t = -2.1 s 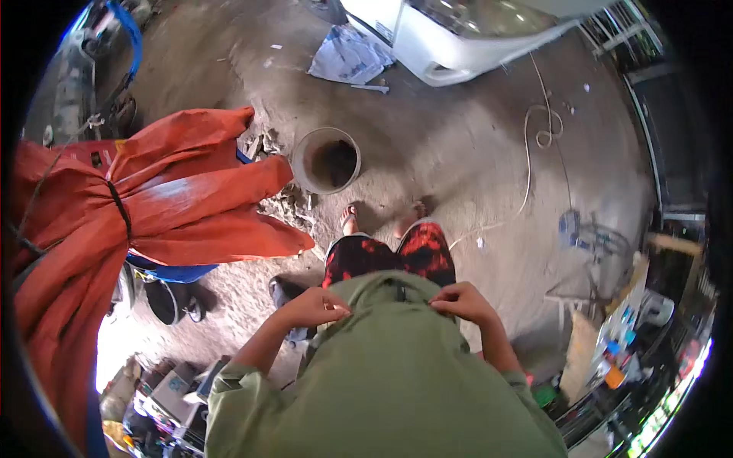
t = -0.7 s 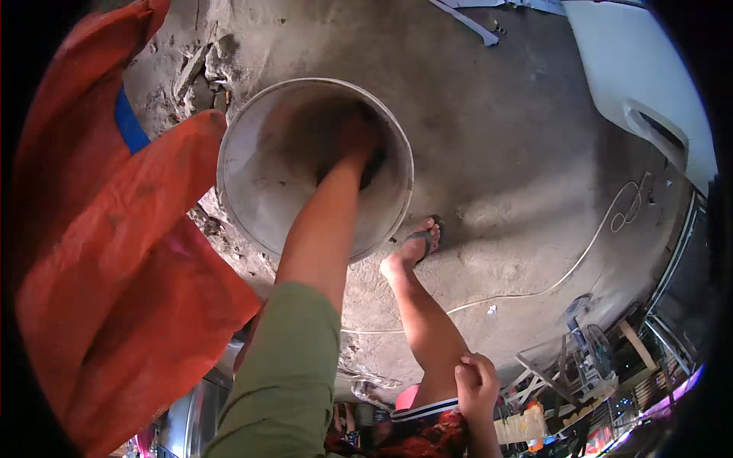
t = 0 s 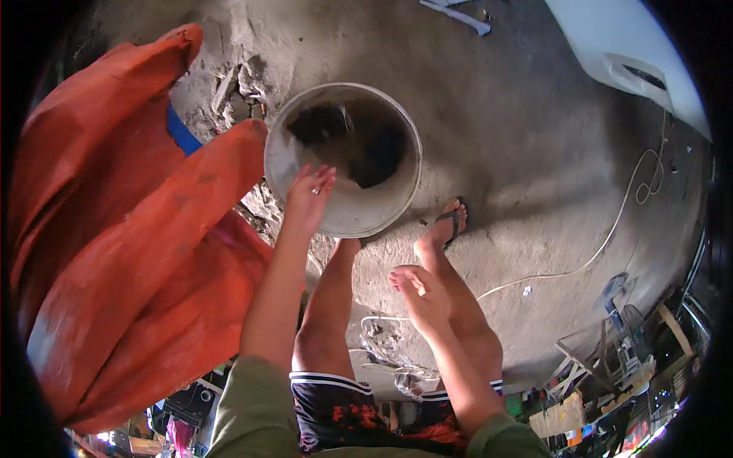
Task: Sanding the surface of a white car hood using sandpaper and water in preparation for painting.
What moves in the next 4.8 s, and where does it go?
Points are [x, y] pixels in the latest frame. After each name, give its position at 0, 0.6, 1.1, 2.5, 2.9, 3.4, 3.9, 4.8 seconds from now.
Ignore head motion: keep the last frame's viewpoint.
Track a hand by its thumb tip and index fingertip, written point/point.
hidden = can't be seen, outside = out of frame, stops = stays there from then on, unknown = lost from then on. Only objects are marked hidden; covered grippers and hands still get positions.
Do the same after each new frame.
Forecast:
white plastic bucket: [342, 160] [342, 160] [342, 160] [342, 160] [342, 160] [342, 160] [342, 160] [450, 194]
black sandpaper sheet with olive backing: [317, 124] [331, 149] [346, 174] [453, 210] [442, 202] [377, 163] hidden hidden
folded dark gray sandpaper: [376, 163] [376, 163] hidden [383, 193] [383, 215] [366, 258] [468, 276] [463, 379]
left hand: [321, 178]/[319, 165] [359, 182]/[360, 174] [335, 173]/[331, 172] [397, 174]/[393, 173] [388, 222]/[385, 204] [349, 260]/[358, 247] [382, 237]/[367, 215] [447, 191]/[429, 180]
right hand: [400, 279]/[396, 273] [423, 249]/[422, 243] [387, 248]/[383, 237] [468, 223]/[463, 220] [455, 219]/[452, 208] [428, 225]/[404, 213] [476, 275]/[457, 259] [463, 377]/[458, 368]

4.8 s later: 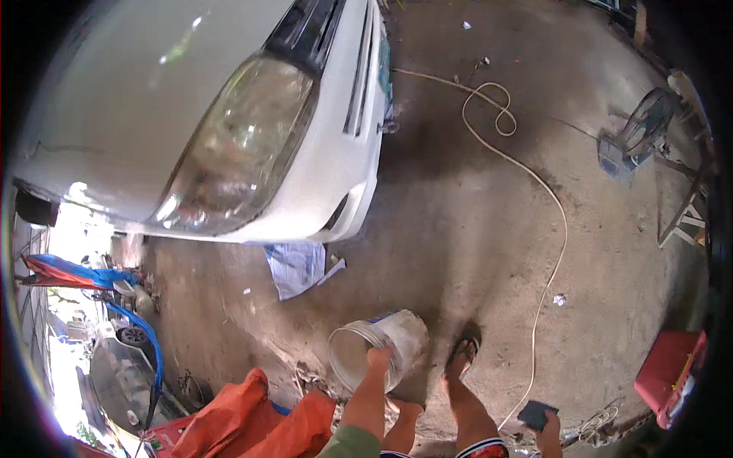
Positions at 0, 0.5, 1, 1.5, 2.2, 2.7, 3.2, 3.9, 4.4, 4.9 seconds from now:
white plastic bucket: [376, 352] [421, 275] [432, 265] stops
black sandpaper sheet with olive backing: hidden hidden hidden hidden [416, 289] [431, 286] [430, 293] [415, 297] [407, 301] [409, 299]
folded dark gray sandpaper: [536, 416] [529, 418] [462, 379] [435, 347] [448, 304] [447, 310] [475, 308] [490, 286] [481, 295] [478, 296]
left hand: [390, 345]/[383, 348] [449, 263]/[440, 267] [433, 295]/[425, 293] [425, 293]/[415, 275] [418, 290]/[415, 283] [430, 275]/[447, 266] [426, 277]/[437, 276] [413, 247]/[411, 251] stops
right hand: [548, 411]/[539, 408] [537, 416]/[535, 414] [472, 370]/[469, 369] [444, 344]/[440, 342] [446, 288]/[437, 295] [438, 297]/[444, 297] [460, 291]/[462, 291] [478, 266]/[476, 270] [469, 275]/[467, 278] [467, 279]/[465, 285]

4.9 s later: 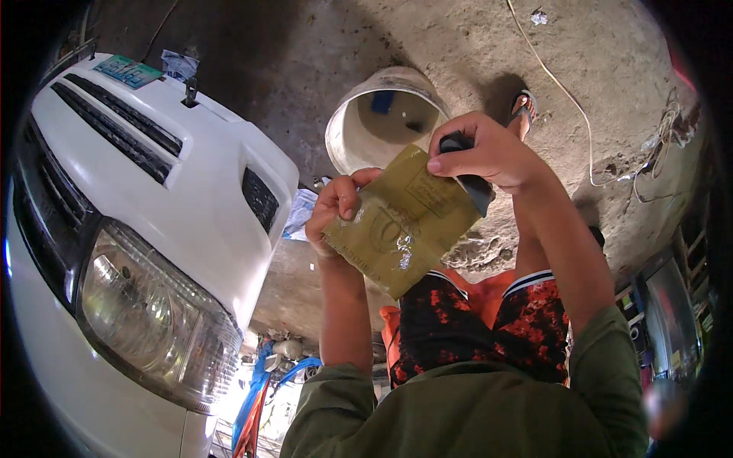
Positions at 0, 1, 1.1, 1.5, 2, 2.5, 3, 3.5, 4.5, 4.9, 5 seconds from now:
folded dark gray sandpaper: [467, 169] [487, 176] [497, 171] [515, 134] [493, 122] [497, 115] [507, 113] [473, 156] hidden hidden hidden
dark gray sandpaper sheet: hidden hidden hidden hidden hidden hidden [414, 144] [406, 174] [390, 190] [400, 192] [403, 194]
left hand: [336, 213]/[345, 214] [390, 139]/[390, 135] [394, 128]/[392, 121] [410, 127]/[409, 115] [373, 138]/[375, 137] [410, 121]/[396, 112] [398, 130]/[403, 133] [379, 155]/[387, 150] [356, 176]/[378, 162] [384, 196]/[382, 179] [387, 200]/[386, 183]
right hand: [433, 168]/[439, 167] [478, 172]/[478, 164] [487, 163]/[486, 156] [506, 124]/[506, 123] [495, 108]/[493, 113] [504, 95]/[503, 100] [514, 100]/[507, 103] [487, 135]/[469, 137] [428, 157]/[417, 168] [422, 183]/[425, 178] [424, 183]/[422, 173]

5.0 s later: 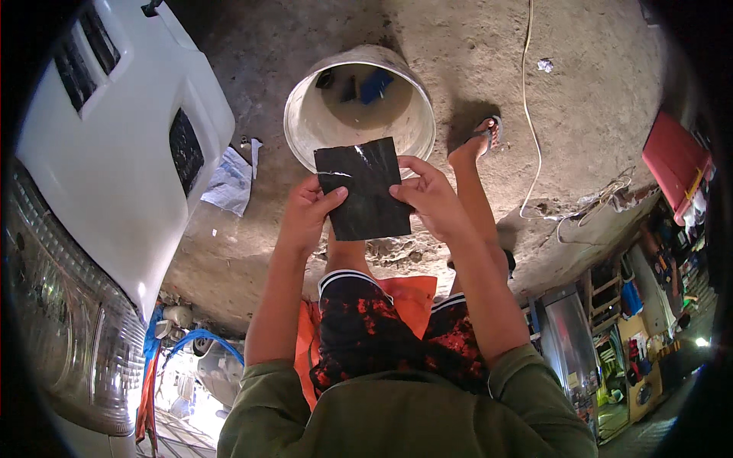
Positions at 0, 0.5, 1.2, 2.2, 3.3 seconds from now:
dark gray sandpaper sheet: [363, 189] [377, 200] [403, 227] [438, 187] [465, 171]
left hand: [344, 191]/[345, 171] [342, 198]/[354, 180] [384, 239]/[382, 219] [361, 148]/[362, 148] [337, 107]/[338, 105]
right hand: [392, 184]/[391, 171] [414, 176]/[408, 171] [409, 206]/[410, 201] [440, 185]/[427, 166] [474, 166]/[460, 156]

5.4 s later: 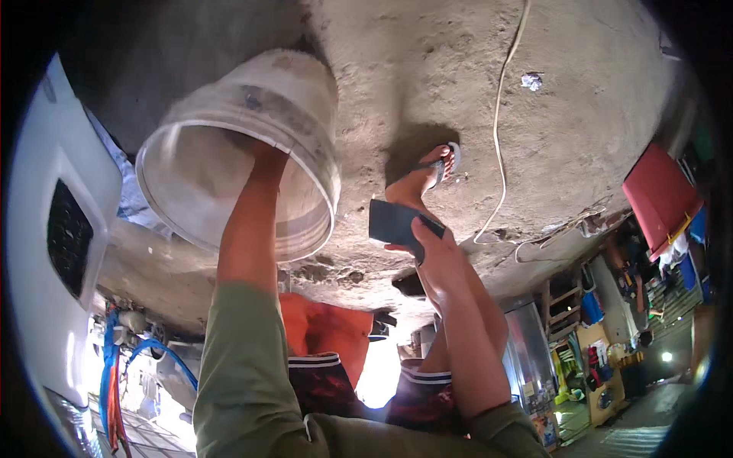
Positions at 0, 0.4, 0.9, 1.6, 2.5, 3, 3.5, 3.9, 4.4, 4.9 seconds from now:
folded dark gray sandpaper: hidden [282, 154] [239, 227] [247, 291] hidden hidden hidden hidden hidden hidden
dark gray sandpaper sheet: [403, 227] [418, 210] [363, 225] [315, 223] [317, 218] [342, 211] [431, 118] [229, 324] [303, 326] [389, 262]
left hand: [301, 100]/[300, 77] [278, 171]/[277, 157] [234, 244]/[228, 208] [233, 288]/[191, 239] [336, 274]/[336, 251] [306, 177]/[312, 175] [312, 126]/[323, 133] unknown
right hand: [412, 219]/[405, 200] [437, 207]/[421, 188] [393, 215]/[364, 187] [336, 209]/[307, 193] [324, 230]/[313, 213] [351, 227]/[347, 204] [429, 154]/[423, 130] [265, 347]/[262, 336] [315, 349]/[320, 324] [393, 287]/[403, 255]

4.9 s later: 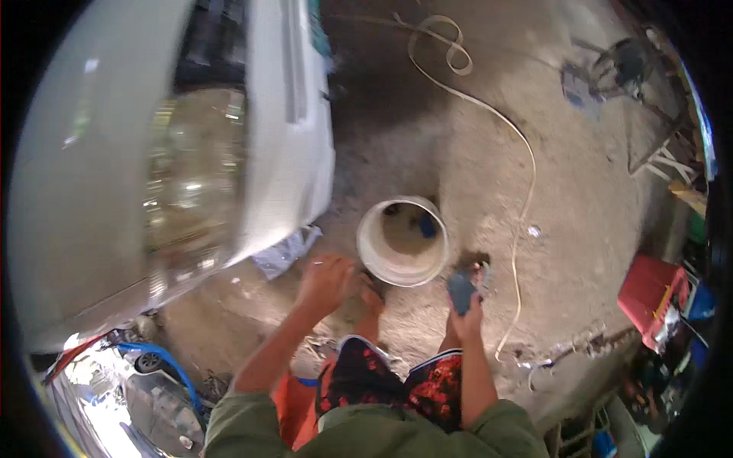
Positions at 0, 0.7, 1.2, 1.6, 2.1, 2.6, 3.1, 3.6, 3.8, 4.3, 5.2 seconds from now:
dark gray sandpaper sheet: [460, 291] [482, 268] [37, 218] [29, 249] [33, 226] [33, 250] [36, 291] [35, 280] [33, 285] [37, 288] [56, 283]
left hand: [346, 269]/[348, 259] [421, 234]/[423, 240] unknown
right hand: [462, 299]/[465, 293] [489, 266]/[481, 256] [47, 242]/[24, 200] unknown

